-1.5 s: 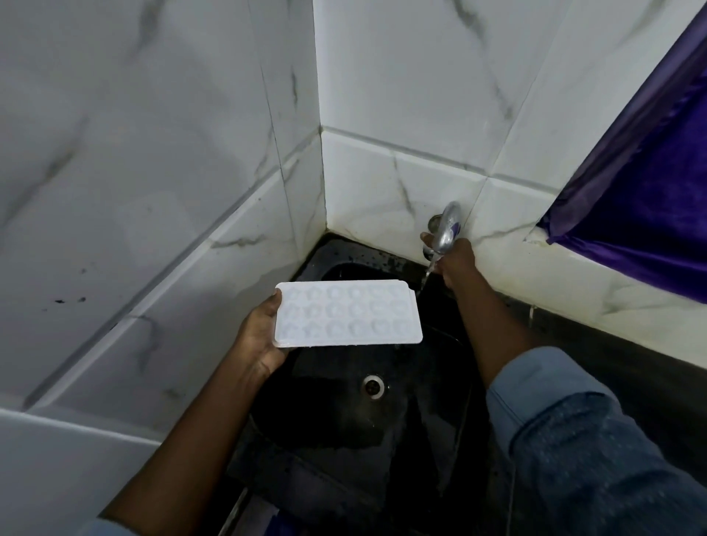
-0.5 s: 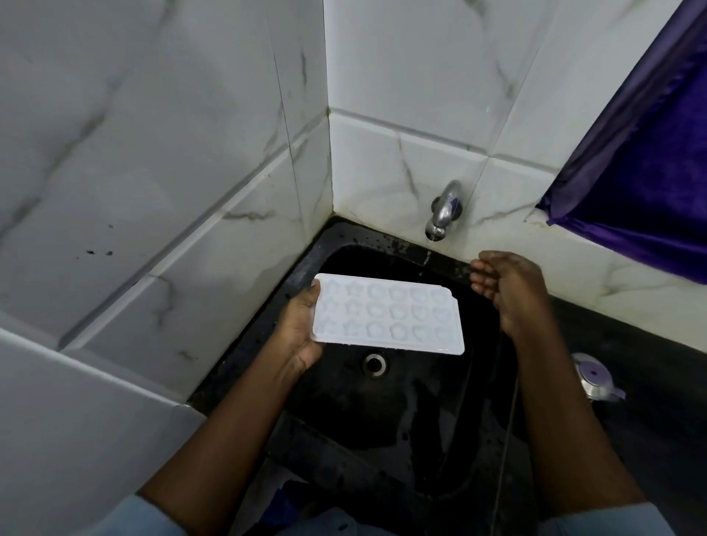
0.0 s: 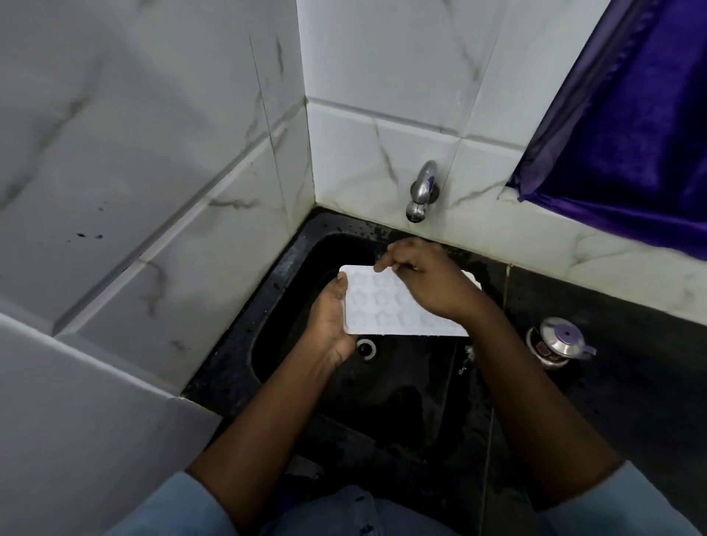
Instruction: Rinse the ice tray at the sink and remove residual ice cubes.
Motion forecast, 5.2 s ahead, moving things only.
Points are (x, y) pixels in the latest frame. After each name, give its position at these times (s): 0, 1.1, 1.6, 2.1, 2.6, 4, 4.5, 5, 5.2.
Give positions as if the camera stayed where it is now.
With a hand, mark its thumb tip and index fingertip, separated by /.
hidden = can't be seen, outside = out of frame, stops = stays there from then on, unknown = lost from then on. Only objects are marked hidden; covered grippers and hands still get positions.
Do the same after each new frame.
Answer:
white ice tray: (409, 302) (407, 296) (403, 298) (398, 298) (392, 300) (391, 305) stops
left hand: (348, 276)/(374, 280) (337, 272)/(360, 273) (333, 276)/(361, 273) (330, 273)/(359, 278) (325, 274)/(353, 277) (325, 276)/(357, 283) (322, 278)/(351, 283) (322, 277)/(350, 282) (322, 280)/(354, 286)
right hand: (398, 266)/(375, 271) (361, 272)/(339, 279) (358, 276)/(336, 283) (384, 276)/(355, 281) (385, 286)/(352, 285) (340, 302)/(351, 287) (363, 307)/(374, 285) (361, 306)/(374, 285) (357, 310)/(374, 293)

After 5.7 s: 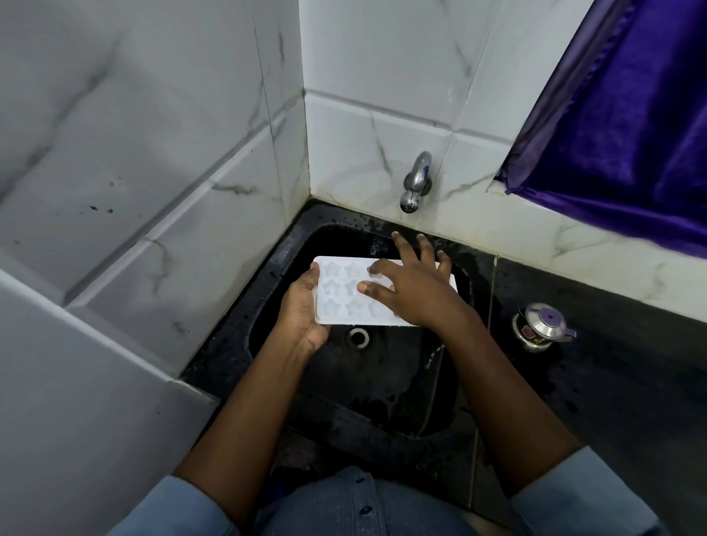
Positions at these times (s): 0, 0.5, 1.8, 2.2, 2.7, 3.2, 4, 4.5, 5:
white ice tray: (386, 292) (381, 292) (375, 292) (374, 292) (368, 292) (375, 298) (376, 299) (375, 301) (372, 304)
left hand: (320, 264)/(349, 270) (316, 263)/(345, 269) (309, 262)/(338, 268) (309, 263)/(339, 269) (303, 264)/(331, 270) (310, 268)/(337, 274) (312, 268)/(340, 275) (311, 269)/(336, 276) (309, 274)/(333, 279)
right hand: (362, 282)/(372, 273) (379, 295)/(398, 275) (368, 290)/(380, 274) (368, 288)/(381, 277) (391, 293)/(407, 274) (386, 294)/(401, 286) (394, 293)/(407, 287) (418, 272)/(424, 271) (416, 309)/(424, 287)

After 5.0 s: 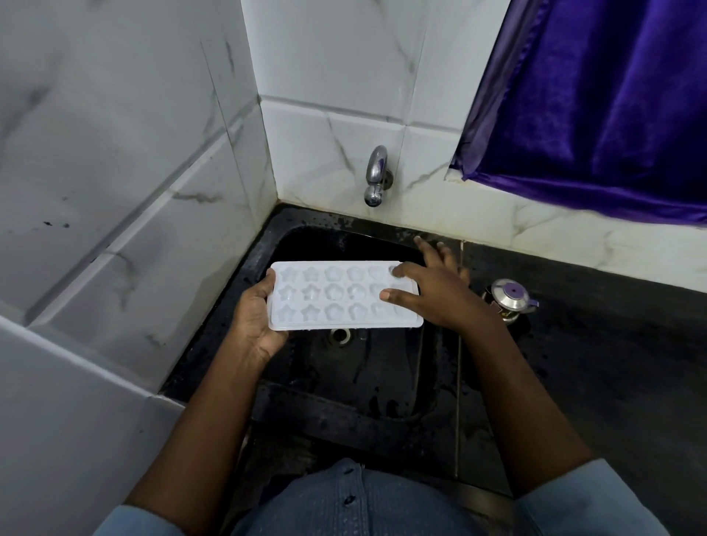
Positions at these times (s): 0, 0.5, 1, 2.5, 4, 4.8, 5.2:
left hand: (279, 272)/(303, 275) (282, 270)/(307, 274) (280, 269)/(307, 272) (276, 270)/(301, 273) (293, 270)/(320, 274) (288, 267)/(315, 270) (288, 267)/(314, 270)
right hand: (383, 294)/(391, 273) (383, 293)/(396, 279) (384, 294)/(395, 272) (379, 325)/(393, 290) (359, 322)/(389, 300) (357, 316)/(384, 290) (355, 314)/(381, 289)

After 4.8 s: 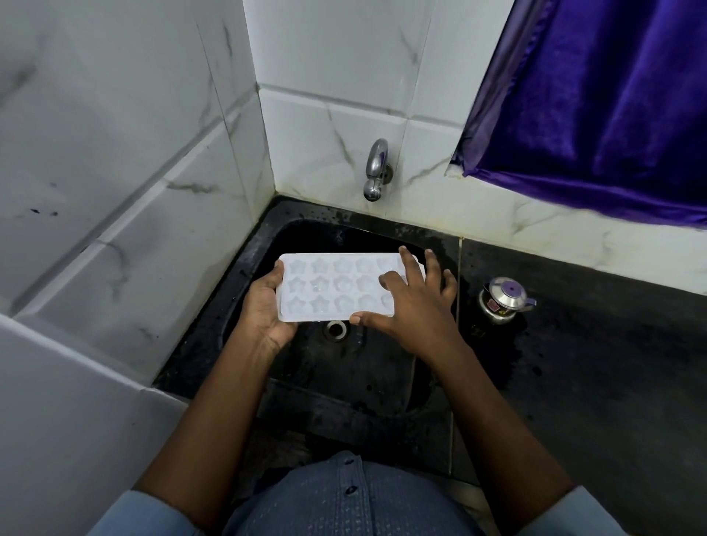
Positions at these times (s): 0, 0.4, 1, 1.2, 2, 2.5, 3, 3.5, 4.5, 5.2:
white ice tray: (351, 287) (350, 285) (355, 289) (354, 287) (349, 286) (354, 285) (361, 286) (368, 290) (369, 289) (374, 294)
left hand: (285, 261)/(313, 265) (284, 261)/(311, 264) (288, 265)/(318, 267) (288, 264)/(314, 268) (283, 262)/(310, 266) (288, 260)/(315, 265) (294, 259)/(321, 266) (302, 264)/(329, 270) (306, 261)/(337, 272) (310, 264)/(344, 276)
right hand: (355, 312)/(382, 286) (353, 310)/(379, 285) (343, 322)/(362, 288) (343, 321)/(364, 285) (337, 318)/(357, 284) (331, 313)/(357, 276) (328, 317)/(345, 284) (330, 319)/(351, 289) (316, 321)/(330, 288) (321, 324)/(338, 292)

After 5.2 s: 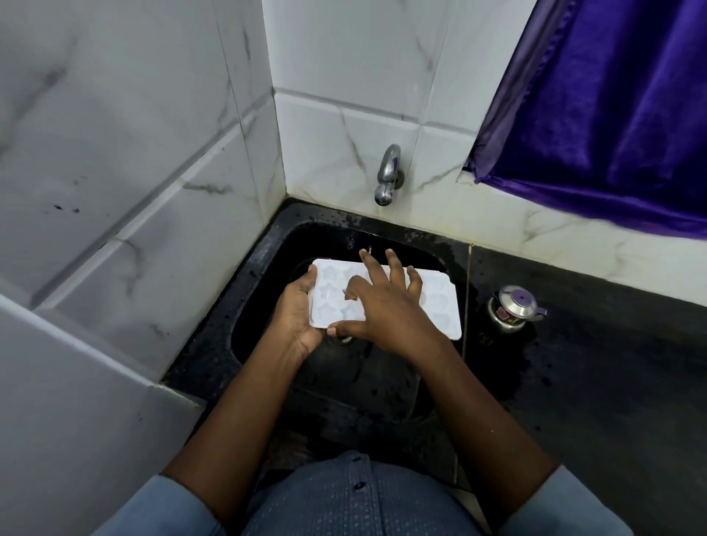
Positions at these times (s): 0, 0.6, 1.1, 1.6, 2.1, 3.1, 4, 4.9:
white ice tray: (383, 298) (387, 303) (385, 305) (385, 304) (384, 300) (376, 292) stops
left hand: (321, 267)/(354, 279) (323, 269)/(356, 282) (321, 272)/(357, 285) (322, 269)/(355, 282) (320, 266)/(353, 276) (312, 261)/(344, 271) stops
right hand: (330, 327)/(348, 295) (330, 331)/(323, 296) (317, 332)/(321, 298) (313, 328)/(320, 299) (309, 312)/(319, 293) (301, 325)/(310, 309) (318, 319)/(330, 308) (319, 320)/(330, 309)

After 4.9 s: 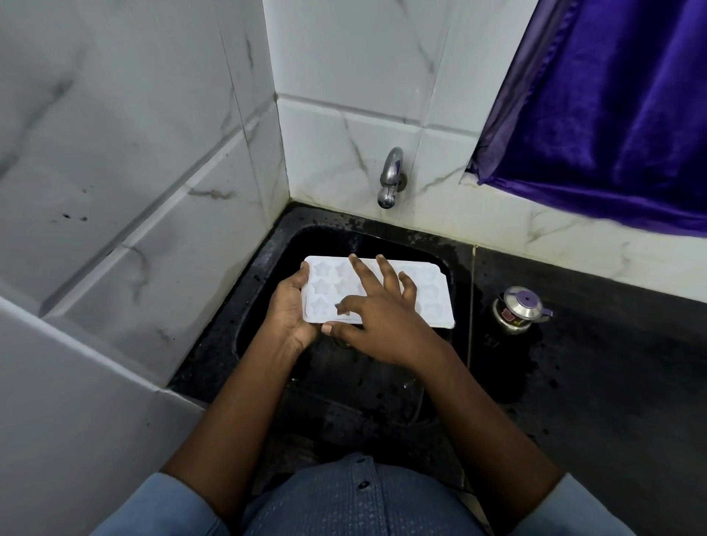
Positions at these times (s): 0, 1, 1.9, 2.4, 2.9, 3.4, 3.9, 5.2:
left hand: (315, 262)/(345, 274) (307, 263)/(340, 270) (306, 264)/(334, 272) (305, 264)/(333, 270) (310, 265)/(338, 270) (313, 263)/(340, 269) (312, 262)/(337, 267) (308, 258)/(334, 263)
right hand: (324, 325)/(335, 313) (344, 326)/(353, 313) (343, 320)/(353, 316) (370, 318)/(382, 317) (370, 321)/(380, 312) (372, 313)/(382, 312) (370, 319)/(381, 311) (389, 325)/(402, 310)

